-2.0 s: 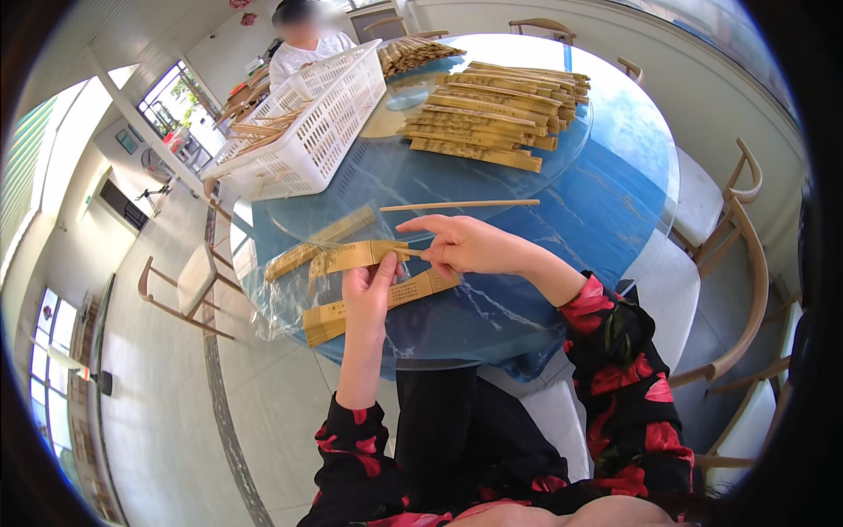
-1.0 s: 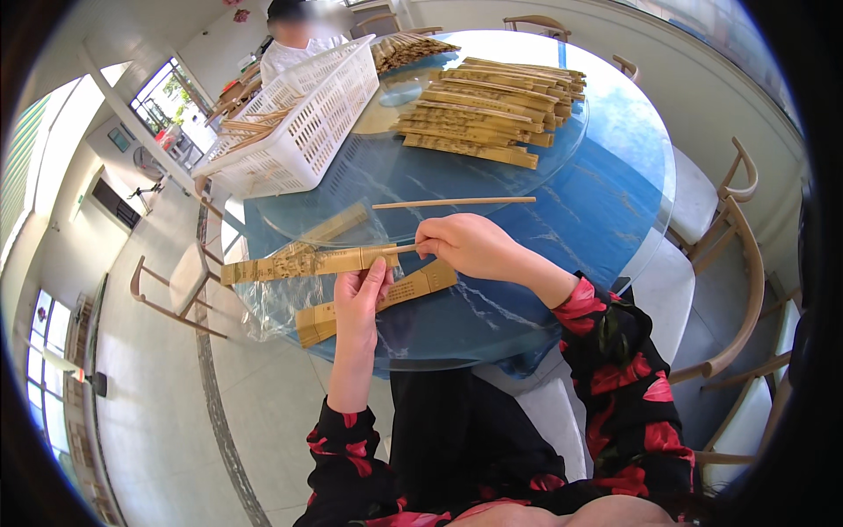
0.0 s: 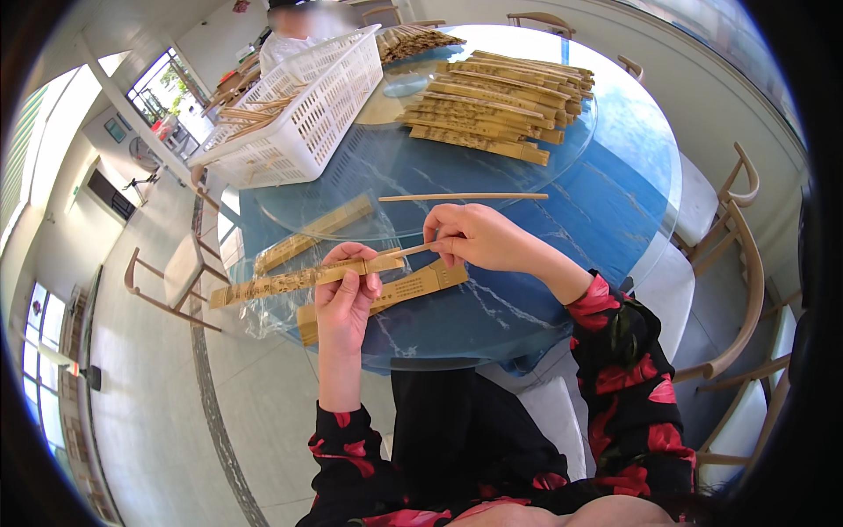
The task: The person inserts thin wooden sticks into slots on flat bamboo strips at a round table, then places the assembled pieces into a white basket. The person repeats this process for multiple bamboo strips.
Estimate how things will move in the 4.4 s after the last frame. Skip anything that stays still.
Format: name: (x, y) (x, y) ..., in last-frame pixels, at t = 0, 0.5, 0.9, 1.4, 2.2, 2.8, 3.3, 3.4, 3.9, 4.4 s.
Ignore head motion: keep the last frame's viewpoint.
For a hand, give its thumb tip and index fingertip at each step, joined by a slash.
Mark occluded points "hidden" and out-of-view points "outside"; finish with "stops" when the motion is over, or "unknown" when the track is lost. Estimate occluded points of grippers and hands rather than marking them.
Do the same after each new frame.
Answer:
printed tan paper sleeve: (306, 278) (298, 280) (283, 289) (307, 273) (290, 287) (285, 291) (298, 279) (308, 272) (315, 264) (326, 281)
thin wooden chopstick: (393, 254) (380, 252) (351, 242) (387, 256) hidden hidden hidden hidden hidden hidden
thin wooden chopstick: (464, 196) (464, 193) (416, 193) (410, 211) (410, 223) (426, 234) (409, 259) (410, 263) (403, 339) (423, 359)
left hand: (347, 268)/(352, 244) (333, 269)/(331, 242) (306, 272)/(299, 248) (331, 270)/(333, 244) (330, 269)/(327, 244) (314, 273)/(308, 248) (356, 271)/(359, 250) (366, 268)/(374, 247) (297, 258)/(304, 237) (306, 269)/(317, 250)
right hand: (439, 243)/(434, 243) (469, 195)/(472, 188) (450, 196)/(442, 197) (427, 243)/(429, 253) (442, 222)/(428, 220) (466, 225)/(455, 226) (443, 252)/(441, 247) (429, 260)/(431, 254) (428, 363)/(420, 344) (453, 385)/(449, 384)

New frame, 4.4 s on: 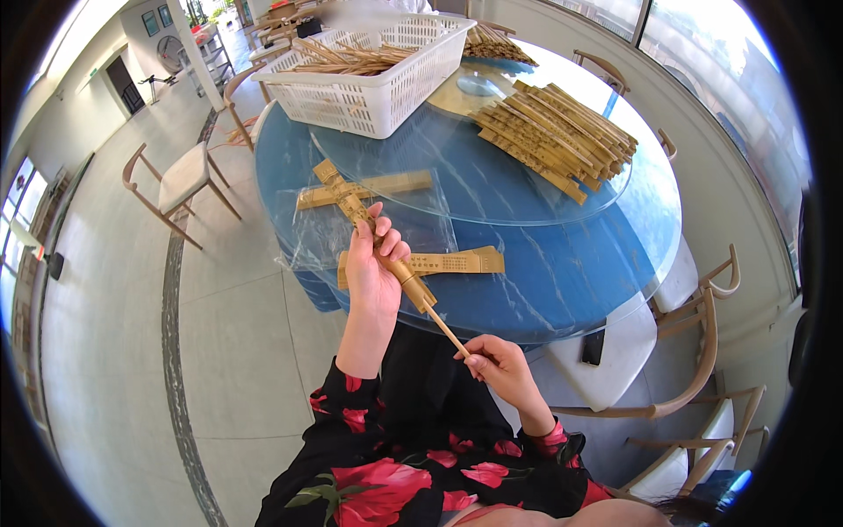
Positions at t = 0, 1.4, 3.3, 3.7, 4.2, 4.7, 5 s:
printed tan paper sleeve: (374, 235) (525, 165) (538, 166) stops
thin wooden chopstick: hidden hidden hidden hidden hidden (338, 50) (451, 219)
thin wooden chopstick: hidden hidden hidden hidden hidden (342, 54) (457, 225)
left hand: (361, 218)/(377, 204) (459, 280)/(467, 276) (358, 68)/(354, 67) (354, 67)/(352, 68) (343, 68)/(339, 67) (261, 82)/(257, 91) (366, 243)/(367, 256)
right hand: (463, 356)/(458, 355) (573, 218)/(560, 216) (497, 207)/(487, 201) (495, 207)/(484, 202) (483, 212)/(474, 205) (484, 200)/(478, 191) (456, 234)/(442, 207)

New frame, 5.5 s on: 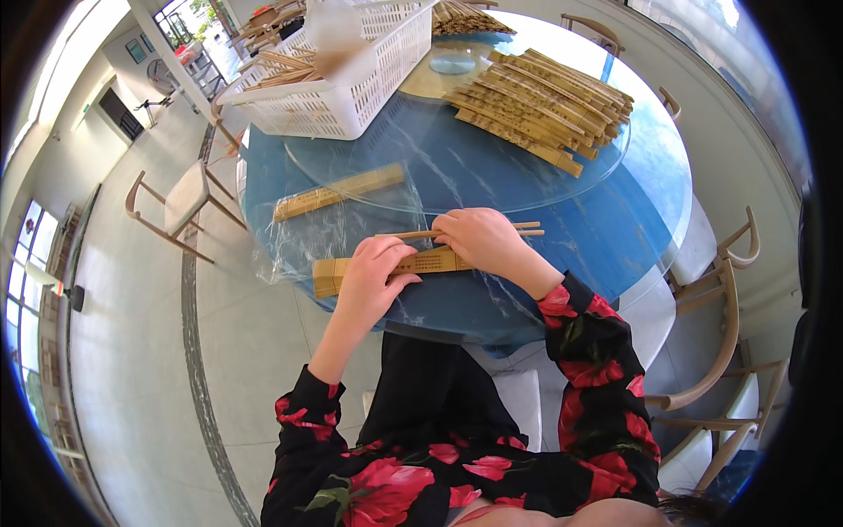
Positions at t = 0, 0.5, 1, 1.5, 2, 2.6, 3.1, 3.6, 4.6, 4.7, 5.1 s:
thin wooden chopstick: (458, 231) (455, 229) (461, 207) (491, 189) (490, 197) (485, 204) (488, 203) (484, 199) (474, 214) stops
printed tan paper sleeve: (404, 265) (410, 263) (402, 258) (400, 230) (407, 260) (402, 264) (330, 224) (381, 206) (406, 218) stops
left hand: (412, 275)/(406, 255) (410, 273)/(409, 259) (393, 258)/(397, 251) (386, 247)/(390, 240) (409, 277)/(408, 254) (407, 276)/(408, 261) (333, 227)/(345, 225) (357, 192)/(363, 188) (449, 228)/(447, 214) (453, 233)/(449, 213) (454, 242)/(457, 220)
right hand: (444, 240)/(438, 231) (447, 235)/(442, 229) (453, 208)/(455, 202) (475, 191)/(487, 195) (473, 196)/(479, 198) (468, 204)/(473, 207) (470, 203)/(474, 203) (468, 198)/(461, 212) (459, 225)/(456, 231) (459, 225)/(456, 229) (462, 232)/(459, 237)

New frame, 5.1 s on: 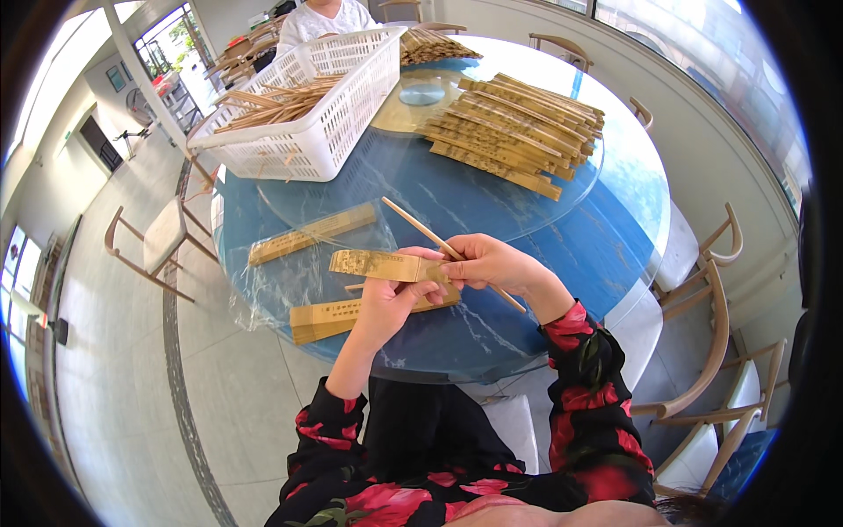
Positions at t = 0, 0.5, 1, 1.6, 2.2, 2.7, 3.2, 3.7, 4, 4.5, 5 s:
thin wooden chopstick: (454, 253) (461, 252) (437, 271) (437, 276) (433, 278) (462, 264) (459, 272) (450, 282) (437, 283) (423, 281) (397, 266)
printed tan paper sleeve: (383, 266) (341, 279) (373, 289) (359, 303) (362, 308) (348, 300) (346, 298) (343, 304) (335, 300) (344, 270) (289, 281)
left hand: (432, 280)/(434, 256) (383, 281)/(380, 263) (415, 301)/(411, 272) (424, 307)/(424, 285) (421, 305)/(420, 289) (400, 294)/(396, 278) (395, 293)/(389, 274) (396, 292)/(381, 264) (387, 294)/(378, 267) (403, 288)/(408, 272) (300, 274)/(311, 261)
right hand: (440, 269)/(437, 273) (450, 253)/(443, 263) (426, 287)/(426, 293) (426, 297)/(446, 293) (424, 297)/(444, 295) (470, 260)/(456, 272) (467, 274)/(458, 285) (457, 285)/(446, 293) (446, 283)/(437, 285) (426, 287)/(432, 280) (452, 255)/(444, 256)

